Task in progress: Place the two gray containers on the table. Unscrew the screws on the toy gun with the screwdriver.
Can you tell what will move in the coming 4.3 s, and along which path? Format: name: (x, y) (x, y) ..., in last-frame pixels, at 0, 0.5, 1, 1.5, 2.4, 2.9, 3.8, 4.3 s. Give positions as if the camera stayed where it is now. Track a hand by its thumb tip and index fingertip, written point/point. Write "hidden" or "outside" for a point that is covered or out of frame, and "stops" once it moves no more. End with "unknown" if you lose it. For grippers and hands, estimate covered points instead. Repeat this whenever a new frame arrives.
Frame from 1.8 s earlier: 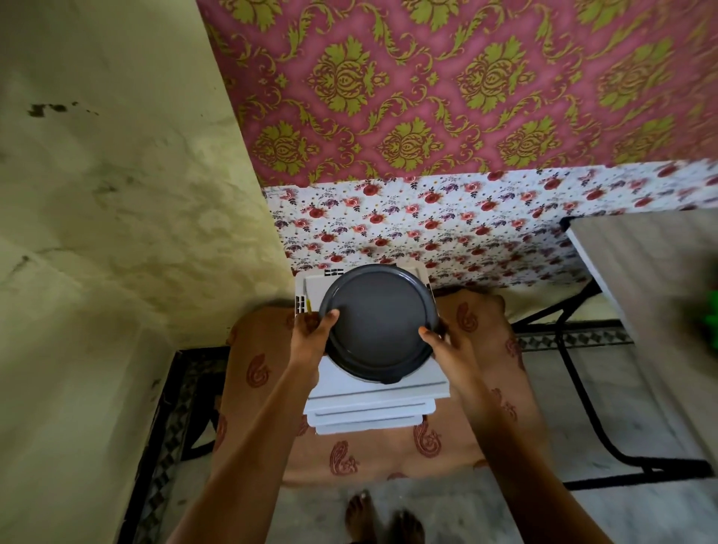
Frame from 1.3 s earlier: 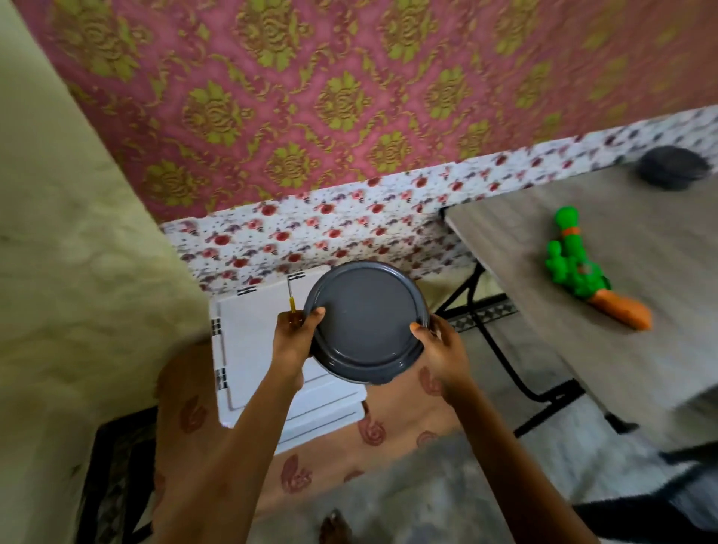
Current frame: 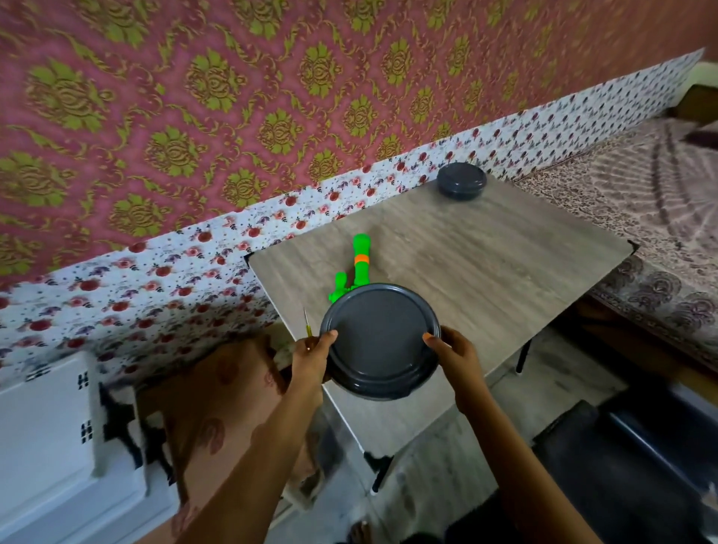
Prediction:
gray round lidded container: (380, 340) (404, 259) (467, 209) (486, 205) (471, 163) (457, 161) (558, 246) (558, 246)
small yellow screwdriver: (309, 330) (333, 279) (371, 266) (391, 262) (403, 208) (387, 197) (448, 260) (436, 315)
left hand: (337, 330)/(328, 343) (355, 279)/(349, 287) (389, 259)/(381, 266) (407, 262)/(404, 262) (408, 207)/(413, 213) (389, 199)/(392, 201) (450, 272)/(449, 263) (436, 312)/(443, 327)
right hand: (426, 334)/(427, 327) (428, 275)/(427, 273) (451, 240)/(444, 240) (468, 233)/(461, 233) (455, 195)/(453, 195) (448, 198)/(446, 195) (486, 260)/(479, 245) (484, 296)/(472, 281)

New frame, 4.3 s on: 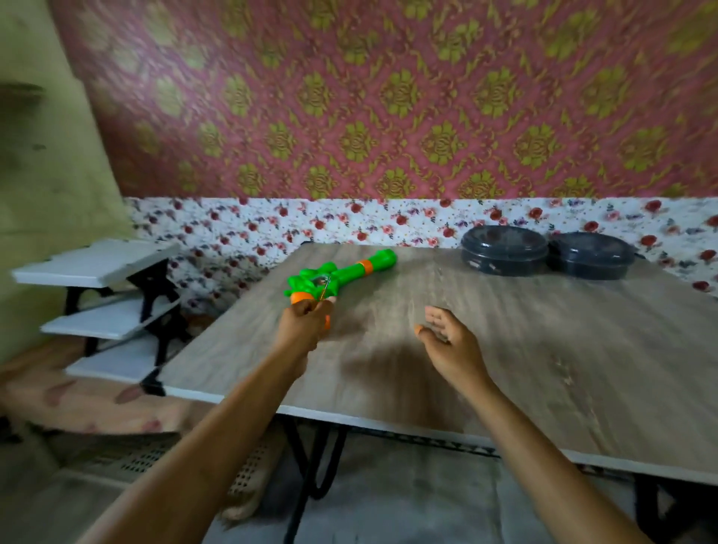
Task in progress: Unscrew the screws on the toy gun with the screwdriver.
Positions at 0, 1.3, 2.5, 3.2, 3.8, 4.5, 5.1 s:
small yellow screwdriver: (322, 296) (388, 308) (413, 258) (418, 284) (430, 289) stops
green and orange toy gun: (331, 279) (430, 316) (468, 259) (488, 261) stops
left hand: (330, 298)/(321, 314) (411, 315)/(383, 303) (417, 262)/(412, 264) (426, 283)/(418, 265) (437, 289)/(422, 253) (437, 288)/(428, 256) (438, 289)/(431, 259)
right hand: (416, 325)/(422, 305) (435, 328)/(435, 324) (440, 312)/(438, 296) (455, 307)/(451, 303) (453, 304)/(450, 300) (450, 304)/(448, 303) (449, 304)/(449, 305)

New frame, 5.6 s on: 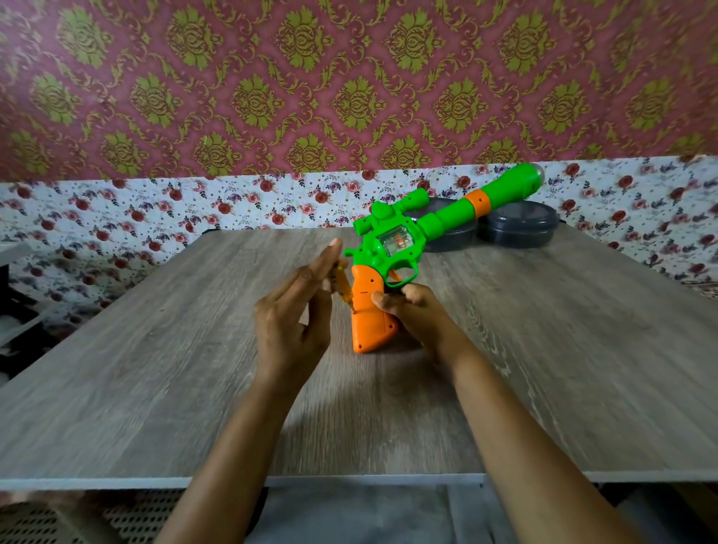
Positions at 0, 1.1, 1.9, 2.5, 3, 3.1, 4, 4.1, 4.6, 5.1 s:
green and orange toy gun: (407, 236) (406, 234) (398, 223) (407, 229) (403, 223) (402, 223) (405, 224) stops
left hand: (324, 275)/(327, 235) (337, 272)/(321, 257) (327, 268)/(314, 256) (344, 277)/(333, 260) (353, 282)/(323, 265) (346, 278)/(325, 259) (338, 278)/(347, 250) (339, 278)/(345, 249) (337, 273)/(324, 259) (340, 277)/(317, 270)
right hand: (371, 293)/(370, 292) (370, 293)/(368, 289) (367, 311)/(362, 282) (380, 303)/(368, 287) stops

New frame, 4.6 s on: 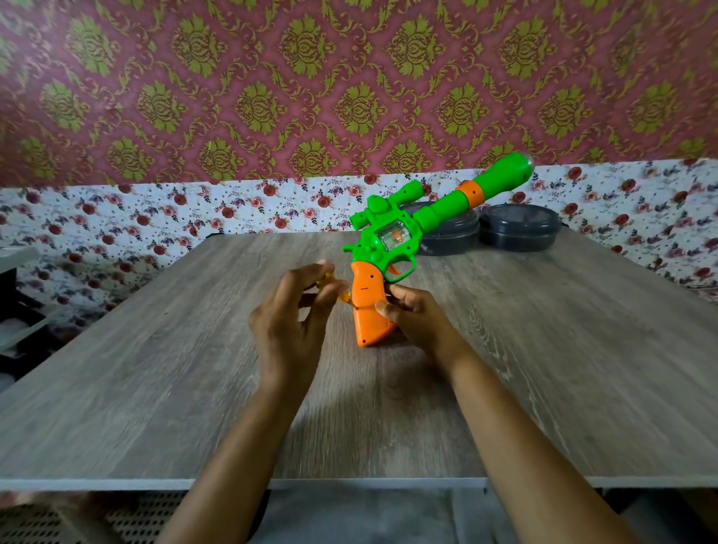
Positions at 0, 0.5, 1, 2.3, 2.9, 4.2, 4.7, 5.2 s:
left hand: (337, 277)/(325, 262) (340, 281)/(317, 273) (340, 279)/(332, 253) (345, 280)/(320, 266) (350, 283)/(338, 269) (339, 282)/(338, 246) (341, 273)/(323, 262) (352, 282)/(314, 277)

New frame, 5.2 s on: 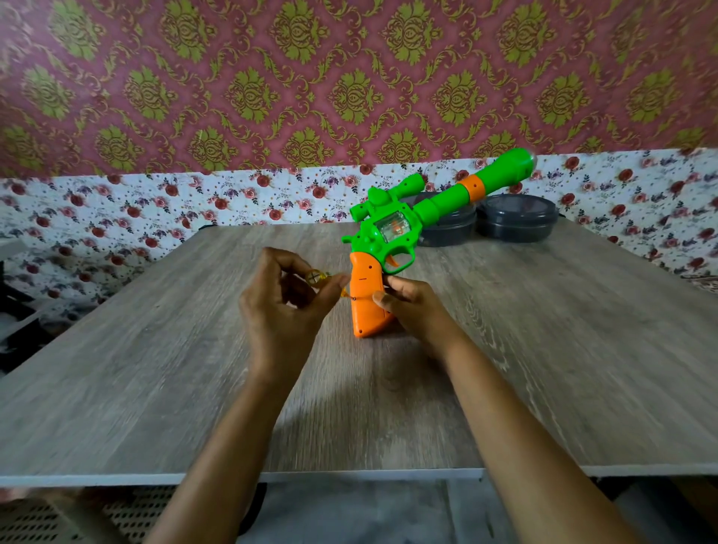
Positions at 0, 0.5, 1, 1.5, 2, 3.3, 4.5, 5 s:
left hand: (347, 273)/(309, 268) (323, 264)/(325, 239) (336, 264)/(323, 241) (346, 275)/(323, 258) (333, 266)/(298, 254) (343, 272)/(312, 260) (338, 272)/(318, 255) (337, 268)/(315, 262)

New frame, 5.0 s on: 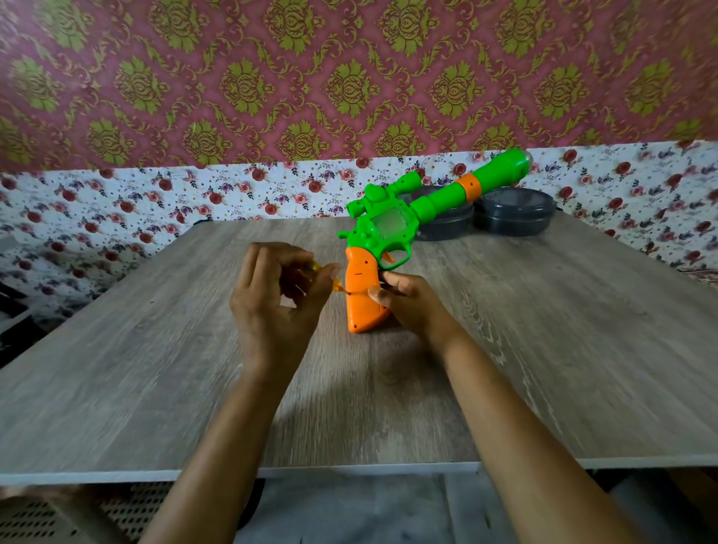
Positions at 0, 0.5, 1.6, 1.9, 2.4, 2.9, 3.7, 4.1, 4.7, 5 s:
left hand: (331, 261)/(309, 256) (329, 262)/(320, 239) (337, 265)/(311, 257) (335, 264)/(312, 252) (331, 266)/(315, 240) (328, 262)/(317, 252) (347, 271)/(316, 255) (324, 262)/(325, 234) (336, 267)/(309, 245) (323, 260)/(320, 250)

